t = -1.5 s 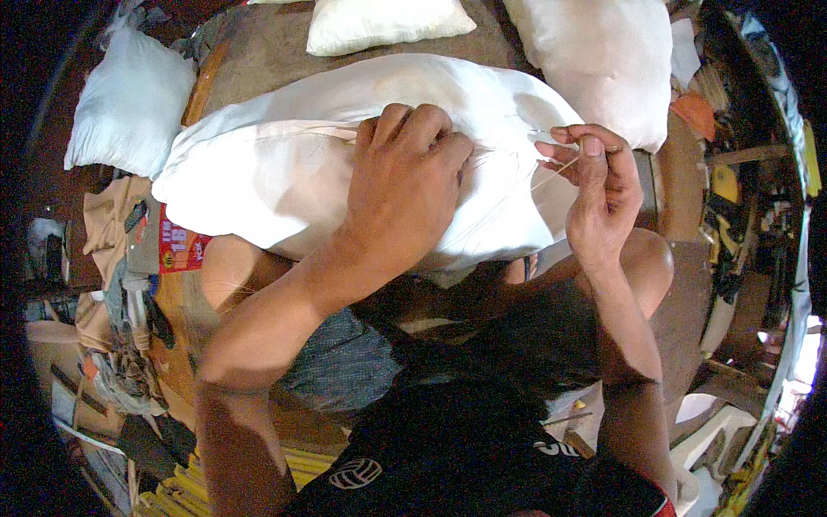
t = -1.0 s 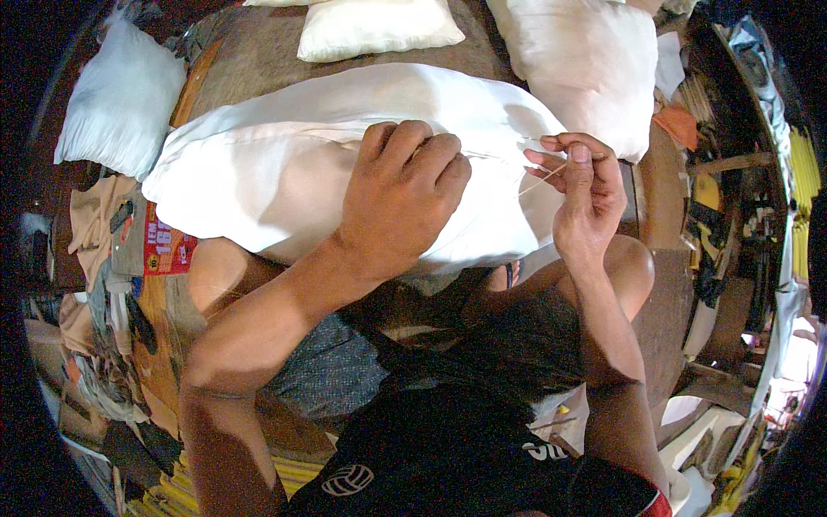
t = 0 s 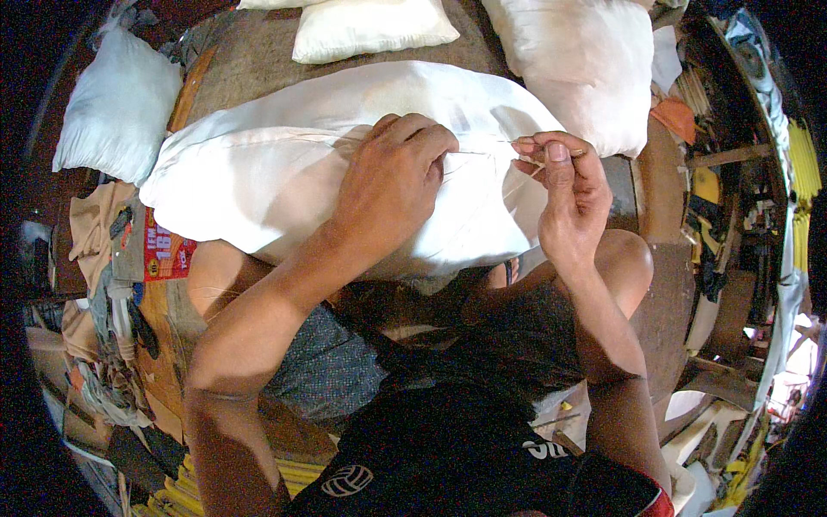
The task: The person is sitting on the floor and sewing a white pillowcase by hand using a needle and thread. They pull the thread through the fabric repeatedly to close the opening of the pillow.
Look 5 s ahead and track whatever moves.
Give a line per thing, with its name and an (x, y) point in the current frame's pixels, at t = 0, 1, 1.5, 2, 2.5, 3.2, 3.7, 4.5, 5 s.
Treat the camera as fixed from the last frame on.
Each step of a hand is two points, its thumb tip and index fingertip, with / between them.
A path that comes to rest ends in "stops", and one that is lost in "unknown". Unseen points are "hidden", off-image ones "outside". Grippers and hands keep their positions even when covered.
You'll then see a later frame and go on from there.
large white pillow with open seam: (362, 163) (374, 165) (375, 168) (375, 171) (371, 176) (378, 171) (393, 169) (407, 172) (412, 171)
curved needle with thread: (519, 143) (476, 151) (471, 152) (471, 159) (465, 166) (463, 156) (459, 163) (416, 154) (288, 107)
left hand: (431, 162)/(443, 148) (429, 164)/(442, 151) (431, 163)/(442, 150) (440, 165)/(446, 157) (441, 173)/(443, 162) (433, 166)/(430, 156) (436, 172)/(442, 157) (396, 133)/(393, 118) (245, 68)/(244, 59)
right hand: (557, 148)/(536, 138) (507, 155)/(492, 148) (501, 154)/(487, 149) (500, 142)/(475, 152) (496, 149)/(470, 159) (493, 148)/(473, 143) (494, 149)/(477, 142) (482, 178)/(471, 167) (493, 176)/(483, 167)

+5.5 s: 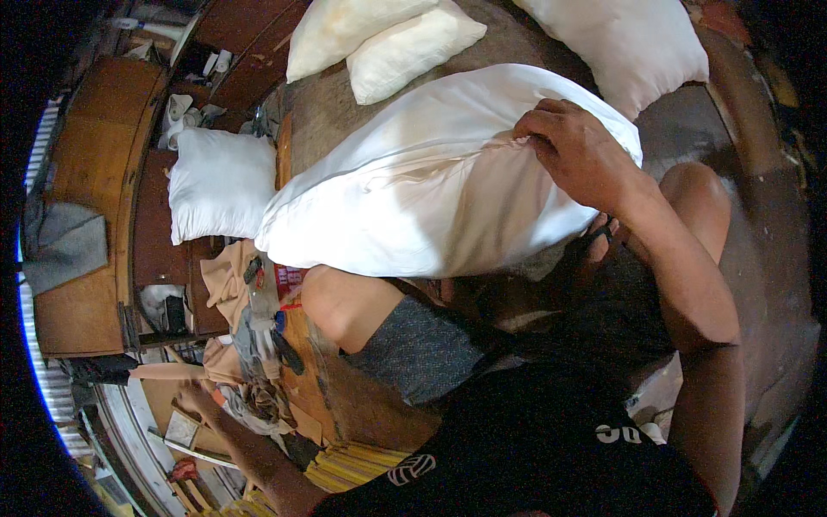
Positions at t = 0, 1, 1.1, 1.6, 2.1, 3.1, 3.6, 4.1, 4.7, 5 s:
large white pillow with open seam: (450, 176) (450, 178) (448, 177) (436, 183) (436, 173) (441, 170) (437, 175) (444, 171) (444, 174) (433, 173)
curved needle with thread: (189, 385) (240, 337) (225, 355) (257, 357) (428, 290) (499, 142) (515, 140) (523, 137) (523, 133) (541, 124)
left hand: (186, 375)/(189, 369) (242, 338)/(249, 338) (230, 350)/(235, 348) (245, 367)/(238, 332) (370, 278)/(413, 218) (432, 190)/(428, 180) (435, 177)/(427, 167) (441, 169)/(439, 160) (445, 164)/(445, 154) (438, 157)/(438, 150)
right hand: (538, 140)/(526, 133) (543, 147)/(528, 140) (546, 145)/(529, 138) (551, 144)/(535, 136) (469, 329)/(445, 305) (519, 164)/(499, 140) (538, 149)/(520, 136) (544, 144)/(529, 133) (545, 140)/(531, 128) (546, 132)/(527, 110)

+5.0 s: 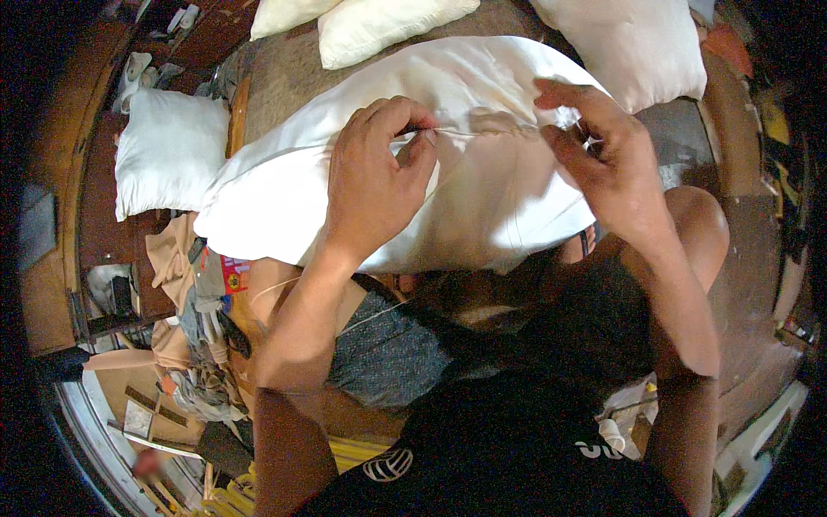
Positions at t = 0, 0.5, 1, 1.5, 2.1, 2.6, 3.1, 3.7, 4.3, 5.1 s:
large white pillow with open seam: (420, 155) (400, 158) (397, 162) (403, 161) (404, 162) (412, 159) (422, 157) stops
curved needle with thread: (558, 116) (514, 117) (490, 117) (474, 115) (473, 118) (459, 113) (461, 99) (464, 99) (459, 111) (453, 118)
left hand: (425, 135)/(425, 126) (419, 140)/(421, 125) (425, 137)/(425, 125) (420, 138)/(424, 127) (422, 138)/(426, 129) (418, 141)/(424, 128) (407, 142)/(415, 130) (408, 141)/(417, 125) (421, 139)/(424, 132) (420, 136)/(423, 131)
right hand: (562, 127)/(545, 97) (553, 96)/(517, 86) (532, 101)/(505, 86) (510, 100)/(491, 86) (507, 98)/(485, 94) (501, 99)/(480, 95) (491, 99)/(474, 92) (500, 105)/(480, 97) (501, 102)/(479, 102) (491, 109)/(472, 111)

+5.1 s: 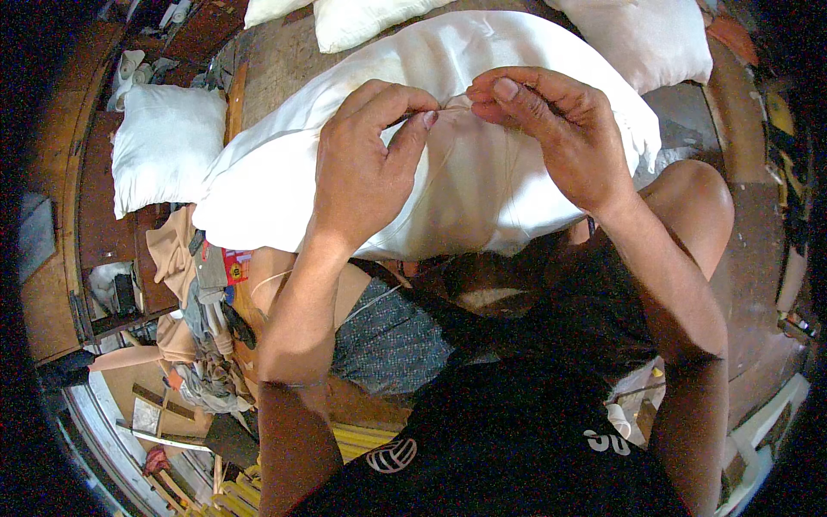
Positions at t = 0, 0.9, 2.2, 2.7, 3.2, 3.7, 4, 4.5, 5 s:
curved needle with thread: (460, 96) (461, 109) (466, 106) (456, 120) (454, 125) (358, 144) (156, 236) (133, 401) (346, 272)
left hand: (425, 115)/(427, 110) (427, 122)/(430, 118) (440, 126)/(439, 118) (431, 126)/(432, 121) (435, 140)/(432, 128) (348, 156)/(342, 151) (144, 247)/(144, 243) (145, 386)/(145, 381) (330, 298)/(330, 289)
right hand: (501, 86)/(479, 88) (491, 89)/(467, 99) (495, 84)/(470, 97) (476, 101)/(453, 118) (485, 90)/(462, 105) (531, 115)/(516, 99) (546, 110)/(540, 99) (546, 111)/(542, 107) (543, 118)/(537, 108)

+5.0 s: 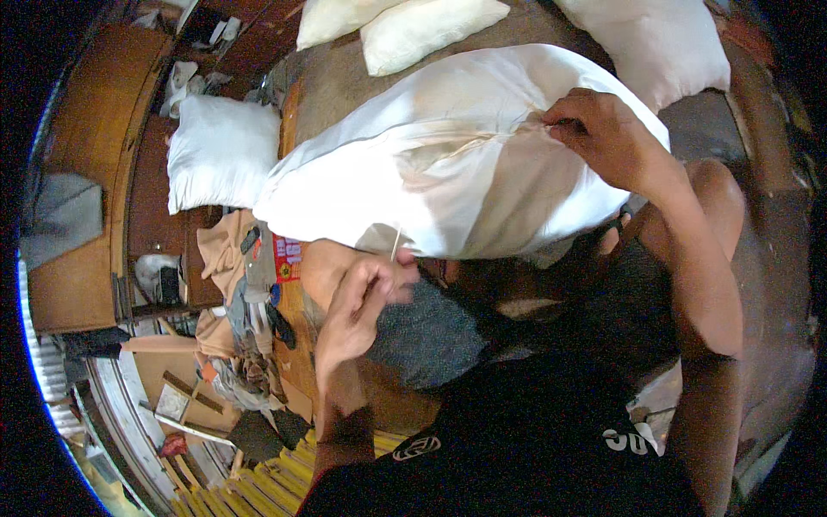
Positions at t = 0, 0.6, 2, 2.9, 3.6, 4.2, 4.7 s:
large white pillow with open seam: (463, 155) (473, 152) (479, 137) (472, 145) (471, 145) (464, 151) (465, 149)
curved needle with thread: (393, 261) (204, 343) (461, 231) (534, 133) (545, 131) (548, 125) (549, 124)
left hand: (376, 283)/(377, 276) (205, 336)/(203, 337) (444, 249)/(440, 237) (437, 164)/(437, 154) (463, 157)/(461, 146) (464, 148)/(471, 135) (453, 143)/(460, 133)
right hand: (560, 127)/(555, 119) (555, 132)/(550, 126) (494, 239)/(480, 231) (545, 145)/(548, 139) (558, 143)/(558, 141) stops

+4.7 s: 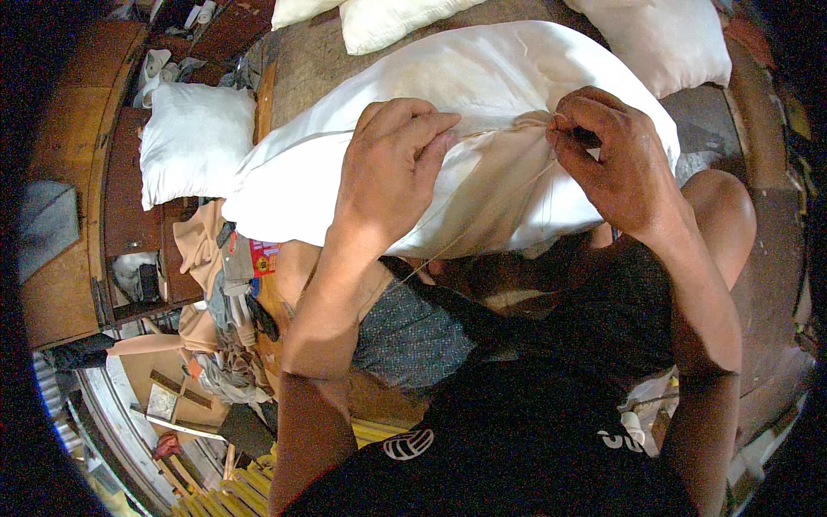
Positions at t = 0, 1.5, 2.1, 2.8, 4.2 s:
large white pillow with open seam: (457, 142) (458, 142) (458, 141) (471, 139) (485, 143)
curved needle with thread: (554, 116) (554, 112) (529, 81) (493, 111) (484, 120)
left hand: (442, 134)/(450, 122) (464, 139)/(465, 127) (444, 137)/(452, 124) stops
right hand: (562, 137)/(566, 131) (564, 131)/(566, 124) (567, 73)/(543, 70) (525, 104)/(510, 106) (505, 110)/(489, 116)

